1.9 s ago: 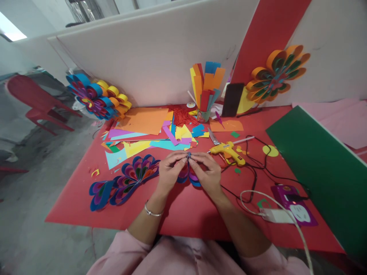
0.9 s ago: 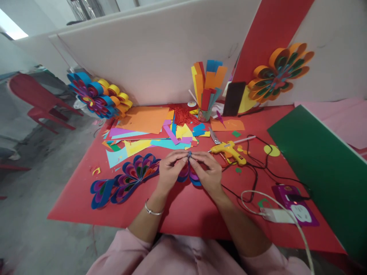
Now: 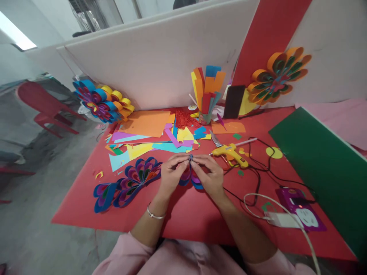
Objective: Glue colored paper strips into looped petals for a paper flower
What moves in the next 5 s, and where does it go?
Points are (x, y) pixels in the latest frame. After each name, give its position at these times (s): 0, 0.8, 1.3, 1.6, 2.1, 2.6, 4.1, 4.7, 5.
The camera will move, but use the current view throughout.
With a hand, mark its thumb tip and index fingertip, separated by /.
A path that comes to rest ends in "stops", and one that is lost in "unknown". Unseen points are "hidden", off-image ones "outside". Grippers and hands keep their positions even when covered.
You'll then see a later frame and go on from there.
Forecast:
blue and purple looped paper petal pair: (191, 175) (190, 174) (190, 175) (191, 175) (190, 175) (190, 175) (182, 167) (186, 165) (186, 166)
left hand: (187, 161)/(189, 158) (188, 161)/(190, 158) (187, 161)/(189, 158) (187, 161)/(189, 158) (188, 161)/(189, 158) (188, 161)/(189, 158) (176, 153)/(177, 148) (178, 153)/(181, 151) (183, 158)/(182, 155)
right hand: (192, 163)/(190, 160) (192, 163)/(190, 160) (192, 163)/(190, 160) (192, 163)/(190, 161) (192, 162)/(190, 161) (193, 162)/(190, 160) (187, 165)/(190, 153) stops

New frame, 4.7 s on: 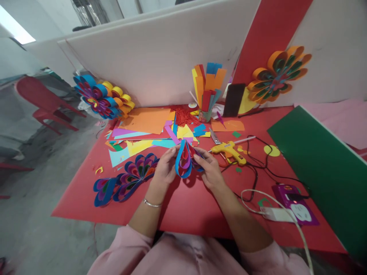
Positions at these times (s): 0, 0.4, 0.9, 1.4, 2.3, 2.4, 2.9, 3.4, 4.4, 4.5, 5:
blue and purple looped paper petal pair: (186, 160) (186, 162) (186, 164) (182, 159) (175, 152) (175, 151) (176, 151) (177, 152) (177, 154) (175, 160) (176, 180)
left hand: (179, 148)/(182, 147) (183, 154)/(183, 151) (185, 158)/(186, 153) unknown
right hand: (193, 156)/(194, 149) (194, 156)/(192, 151) (193, 158)/(189, 153) (193, 156)/(186, 153) (190, 176)/(186, 169) (189, 176)/(187, 168) (189, 175)/(184, 167) (217, 152)/(218, 142) (201, 158)/(197, 149) (200, 158)/(196, 150) (195, 158)/(191, 151)

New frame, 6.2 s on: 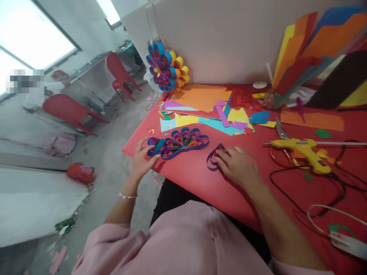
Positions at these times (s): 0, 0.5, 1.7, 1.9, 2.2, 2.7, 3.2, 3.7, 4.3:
blue and purple looped paper petal pair: (216, 157) (218, 161) (218, 160) (220, 160) (221, 159) (228, 153) (230, 166) (233, 173) (230, 172)
blue and purple looped paper petal pair: (155, 147) (155, 147) (158, 146) (159, 145) (159, 146) (215, 139) (221, 161) (219, 167) (218, 167)
left hand: (159, 154)/(155, 147) (175, 152)/(175, 150) (156, 141)/(156, 142) (156, 142)/(156, 143) (159, 142)/(158, 143) (213, 137)/(213, 139) (220, 154)/(217, 158) (218, 156)/(219, 158) (220, 156)/(221, 157)
right hand: (216, 158)/(217, 153) (217, 156)/(221, 159) (221, 156)/(225, 159) (220, 157)/(224, 160) (223, 157)/(223, 158) (230, 153)/(229, 148) (232, 162)/(234, 166) (244, 155)/(241, 157) (237, 160)/(234, 162)

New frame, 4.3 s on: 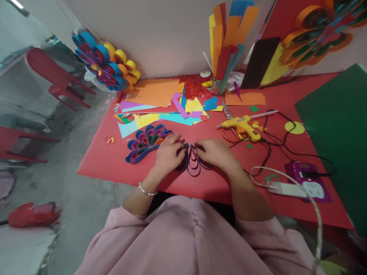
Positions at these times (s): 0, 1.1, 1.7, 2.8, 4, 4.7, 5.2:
blue and purple looped paper petal pair: (195, 160) (183, 165) (162, 163) (161, 156) (163, 157) (162, 157) (167, 161)
blue and purple looped paper petal pair: (183, 160) (168, 167) (144, 166) (147, 166) (147, 164) (148, 165) (150, 167)
left hand: (183, 148)/(185, 149) (168, 160)/(172, 158) (144, 164)/(145, 161) (144, 164)/(143, 159) (138, 157)/(139, 152) (141, 158)/(141, 157) (142, 159)/(145, 159)
right hand: (198, 148)/(197, 150) (183, 150)/(180, 152) (162, 149)/(165, 148) (165, 164)/(160, 163) (165, 154)/(161, 148) (165, 145)/(162, 146) (170, 147)/(167, 150)

